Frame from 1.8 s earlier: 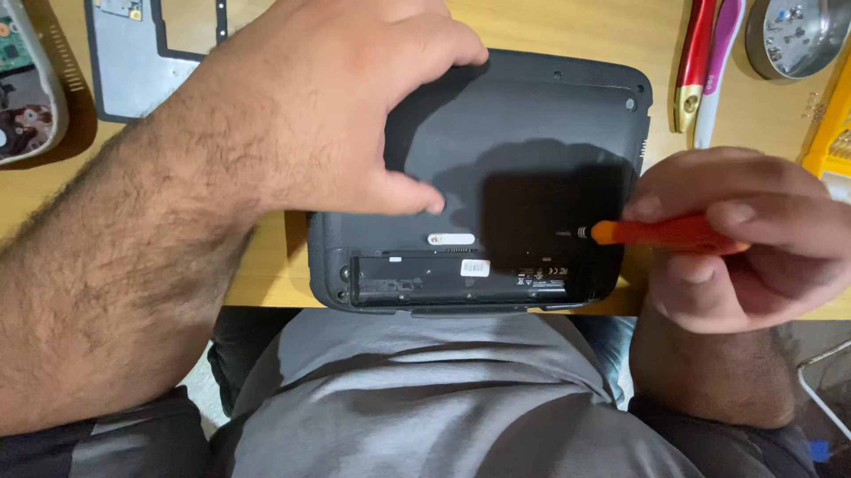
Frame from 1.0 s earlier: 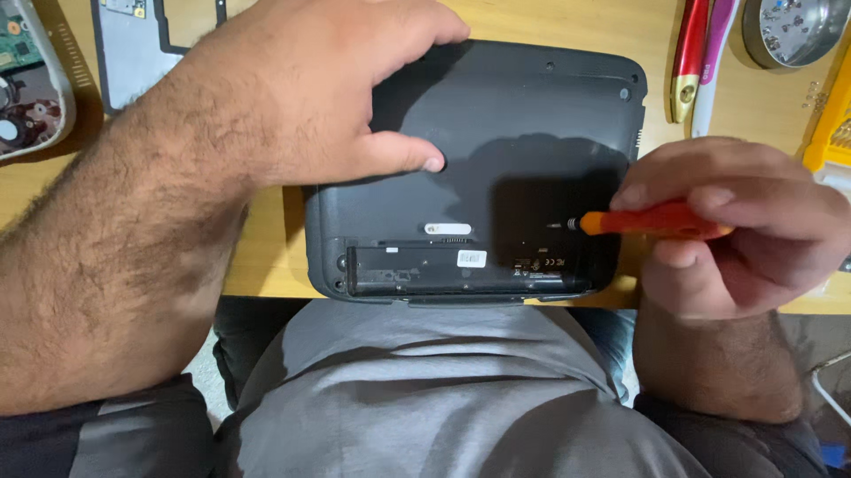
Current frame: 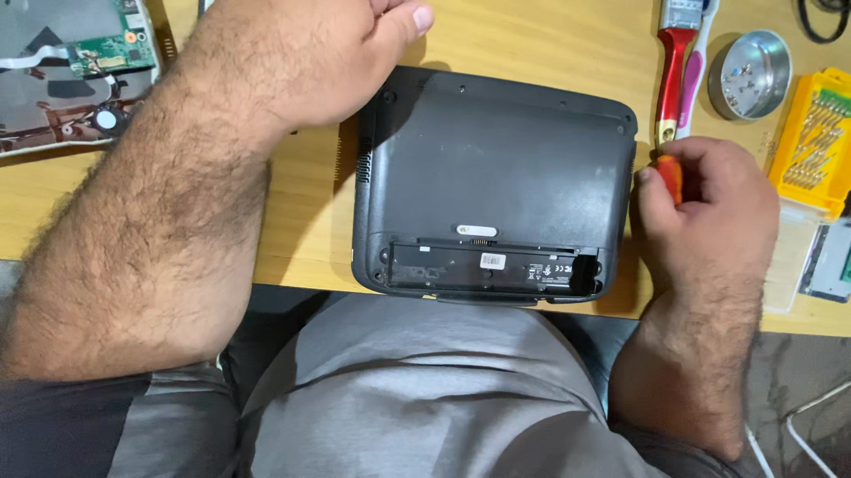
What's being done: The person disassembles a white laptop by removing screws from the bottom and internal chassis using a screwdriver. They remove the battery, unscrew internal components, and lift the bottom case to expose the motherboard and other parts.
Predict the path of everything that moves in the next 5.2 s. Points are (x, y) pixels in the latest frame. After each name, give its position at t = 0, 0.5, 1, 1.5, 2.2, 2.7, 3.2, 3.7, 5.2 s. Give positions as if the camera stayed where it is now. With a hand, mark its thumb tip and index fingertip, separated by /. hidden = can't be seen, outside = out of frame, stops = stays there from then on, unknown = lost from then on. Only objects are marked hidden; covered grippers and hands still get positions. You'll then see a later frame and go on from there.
white laptop with black underside: (492, 186) (494, 189) (524, 201) (513, 218) (495, 222) (494, 235) (512, 238) (518, 209) (488, 137)
red and orange screwdriver: (669, 175) hidden hidden hidden (663, 192) stops
left hand: (416, 14)/(369, 47) outside/(417, 44) outside/(453, 33) (456, 138)/(463, 125) (455, 146)/(471, 140) (463, 177)/(484, 162) (445, 113)/(471, 90) outside outside
right hand: (651, 177)/(665, 150) (561, 296)/(607, 177) (559, 280)/(662, 192) (566, 286)/(697, 200) (566, 287)/(692, 212) (605, 235)/(691, 149) (696, 224)/(709, 206) (608, 417)/(724, 418) (518, 318)/(560, 298)

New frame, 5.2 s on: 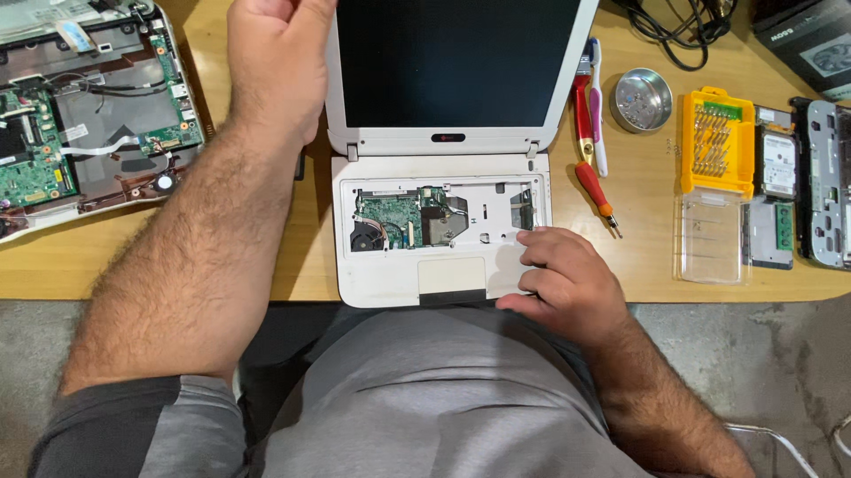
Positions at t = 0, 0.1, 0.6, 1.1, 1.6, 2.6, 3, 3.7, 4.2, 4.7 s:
white laptop with black underside: (445, 166) (446, 164) (445, 141) (443, 135) (444, 137) (444, 161) (443, 155) (454, 128) (453, 135) (444, 141)
red and orange screwdriver: (594, 193) (594, 193) (594, 193) (594, 193) (594, 193) (594, 193) (596, 193) (625, 213) (651, 220) (619, 248)
small metal screwdriver bit: (618, 234) (618, 234) (618, 234) (618, 234) (618, 234) (618, 234) (605, 222) (578, 198) (597, 189) (562, 228)
left hand: outside outside (450, 305)/(441, 241) (438, 271)/(447, 231) (442, 292)/(456, 225) (445, 308)/(454, 241) (447, 308)/(449, 241) (469, 291)/(470, 218) (482, 295)/(483, 220) (476, 292)/(478, 226)
right hand: (495, 307)/(526, 285) (495, 308)/(520, 271) (486, 288)/(499, 248) (486, 286)/(500, 246) (484, 287)/(500, 246) (481, 303)/(497, 243) (585, 217)/(600, 197) (614, 212)/(668, 181) (643, 212)/(682, 217) (619, 238)/(641, 234)

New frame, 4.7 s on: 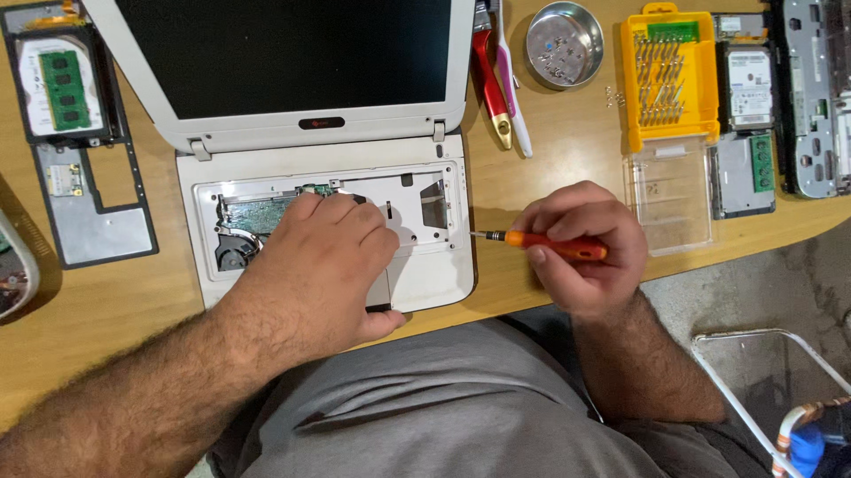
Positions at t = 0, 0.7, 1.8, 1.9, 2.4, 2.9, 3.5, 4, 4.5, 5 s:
white laptop with black underside: (322, 153) (324, 158) (320, 156) (320, 156) (320, 156) (320, 156) (318, 149) (281, 148) (290, 143) (297, 145)
red and orange screwdriver: (548, 244) (523, 272) (551, 250) (549, 253) (545, 246) (563, 260) (499, 273) (492, 267) (494, 233) (456, 325)
small metal screwdriver bit: (477, 234) (464, 263) (488, 250) (492, 252) (491, 250) (500, 267) hidden hidden hidden hidden
left hand: (396, 324)/(381, 250) (409, 329)/(394, 252) (414, 323)/(385, 334) (436, 385)/(427, 387) (440, 358)/(427, 378) (424, 291)/(425, 289) (394, 286)/(401, 291) (399, 271)/(385, 281) (391, 273)/(382, 285) (424, 317)/(398, 305)
right hand: (536, 246)/(559, 239) (509, 297)/(536, 278) (544, 268)/(585, 257) (546, 271)/(593, 262) (560, 253)/(582, 244) (579, 267)/(579, 249) (500, 297)/(516, 282) (489, 283)/(507, 260) (505, 241)/(515, 204) (414, 323)/(408, 307)

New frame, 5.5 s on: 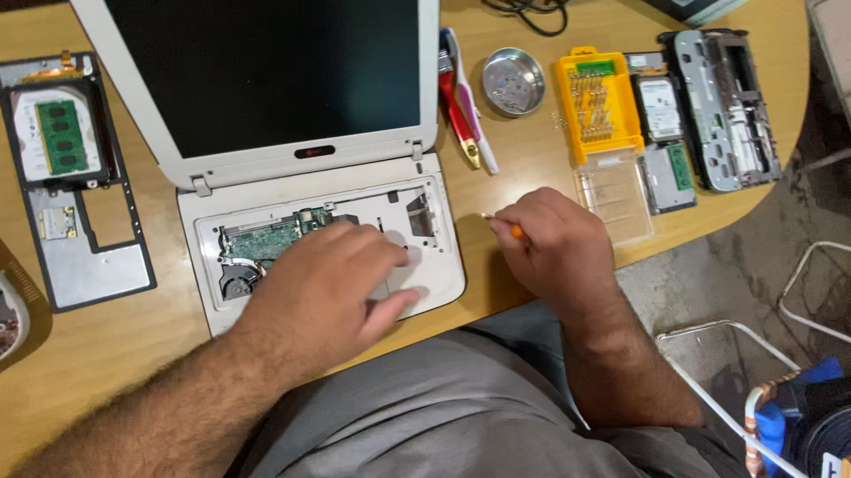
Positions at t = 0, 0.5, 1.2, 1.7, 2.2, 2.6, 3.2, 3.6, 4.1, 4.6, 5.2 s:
red and orange screwdriver: (517, 232) (518, 201) (512, 128) (663, 106) (620, 114) (612, 114) (639, 100) (619, 104) (604, 102) (598, 98) (587, 182)
left hand: (417, 300)/(404, 269) (410, 297)/(394, 276) (407, 296)/(392, 274) (403, 303)/(393, 272) (398, 304)/(384, 277) (405, 303)/(393, 274) (407, 306)/(393, 277) (405, 306)/(391, 277) (407, 305)/(395, 278) (410, 306)/(400, 279) (418, 309)/(420, 261)
right hand: (498, 215)/(504, 226) (498, 195)/(499, 197) (503, 132)/(493, 101) (642, 111)/(633, 100) (606, 112)/(597, 97) (596, 113)/(588, 102) (621, 94)/(614, 74) (609, 101)/(594, 85) (594, 98)/(581, 80) (586, 97)/(580, 88) (578, 171)/(535, 172)

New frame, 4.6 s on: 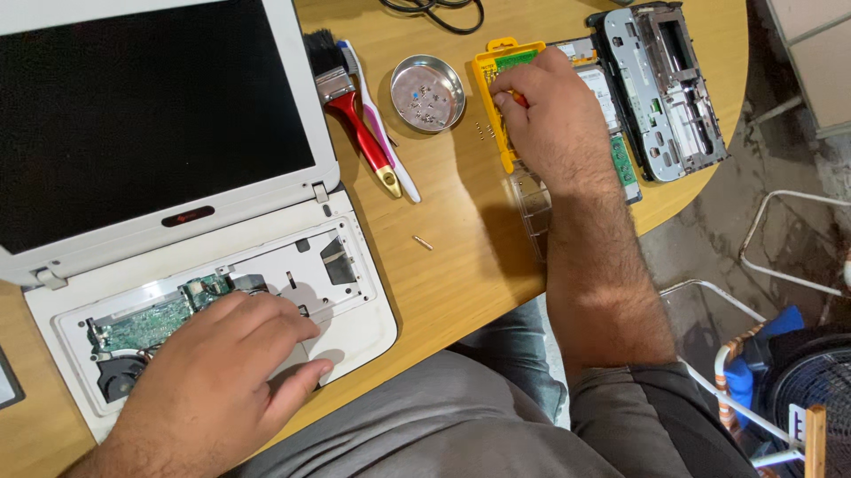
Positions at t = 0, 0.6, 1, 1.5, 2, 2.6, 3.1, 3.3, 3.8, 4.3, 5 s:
red and orange screwdriver: (519, 98) (494, 217) (257, 347) (277, 340) (339, 314) (338, 292) (293, 274) (266, 289) (412, 270) (439, 285) (435, 302)
small metal screwdriver bit: hidden (433, 206) (341, 263) (204, 347) hidden hidden hidden hidden (336, 305) (381, 302) (385, 327)
left hand: (327, 365)/(313, 335) (323, 382)/(322, 324) (213, 356)/(191, 328) (190, 357)/(177, 342) (244, 329)/(226, 301) (253, 334)/(228, 291) (258, 339)/(228, 274) (261, 323)/(221, 261) (326, 394)/(300, 324) (331, 393)/(319, 306) (328, 395)/(323, 302)
right hand: (506, 98)/(499, 88) (486, 202)/(434, 213) (200, 355)/(186, 348) (229, 343)/(218, 343) (320, 344)/(310, 325) (322, 312)/(320, 285) (280, 283)/(280, 262) (273, 294)/(261, 267) (401, 287)/(418, 250) (416, 287)/(441, 271) (415, 309)/(454, 290)

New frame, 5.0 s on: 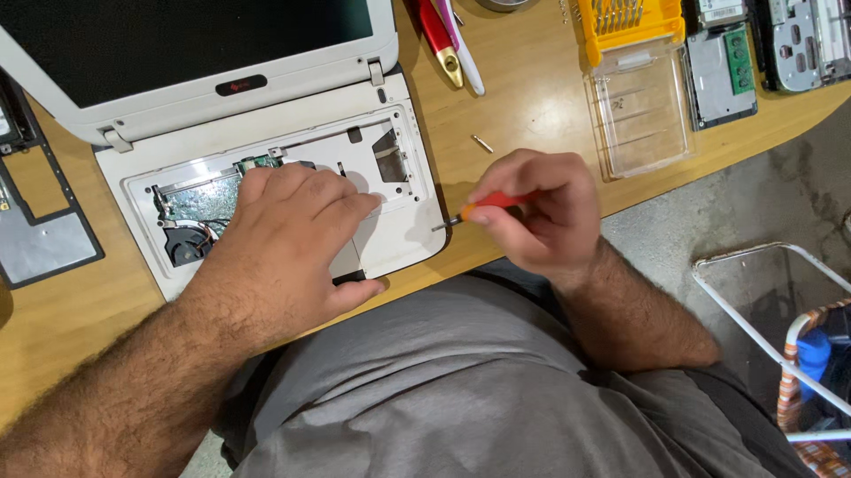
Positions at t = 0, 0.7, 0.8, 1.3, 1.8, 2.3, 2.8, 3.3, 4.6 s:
red and orange screwdriver: (495, 204) (507, 223) (505, 224) (494, 256) (498, 231) (464, 229) (448, 235) (451, 231) (527, 141)
small metal screwdriver bit: (439, 227) (454, 229) (454, 231) (450, 233) (452, 232) (449, 231) hidden hidden (506, 130)
left hand: (376, 295)/(375, 201) (374, 300)/(375, 207) (372, 301)/(375, 206) (375, 302)/(376, 206) (376, 295)/(377, 201) (378, 297)/(379, 203) (378, 291)/(377, 205) (384, 293)/(380, 205) (412, 289)/(387, 200)
right hand: (472, 213)/(519, 190) (490, 237)/(534, 222) (490, 237)/(534, 224) (476, 253)/(504, 273) (481, 244)/(509, 237) (479, 230)/(473, 230) (465, 239)/(447, 229) (480, 235)/(446, 220) (524, 147)/(530, 139)

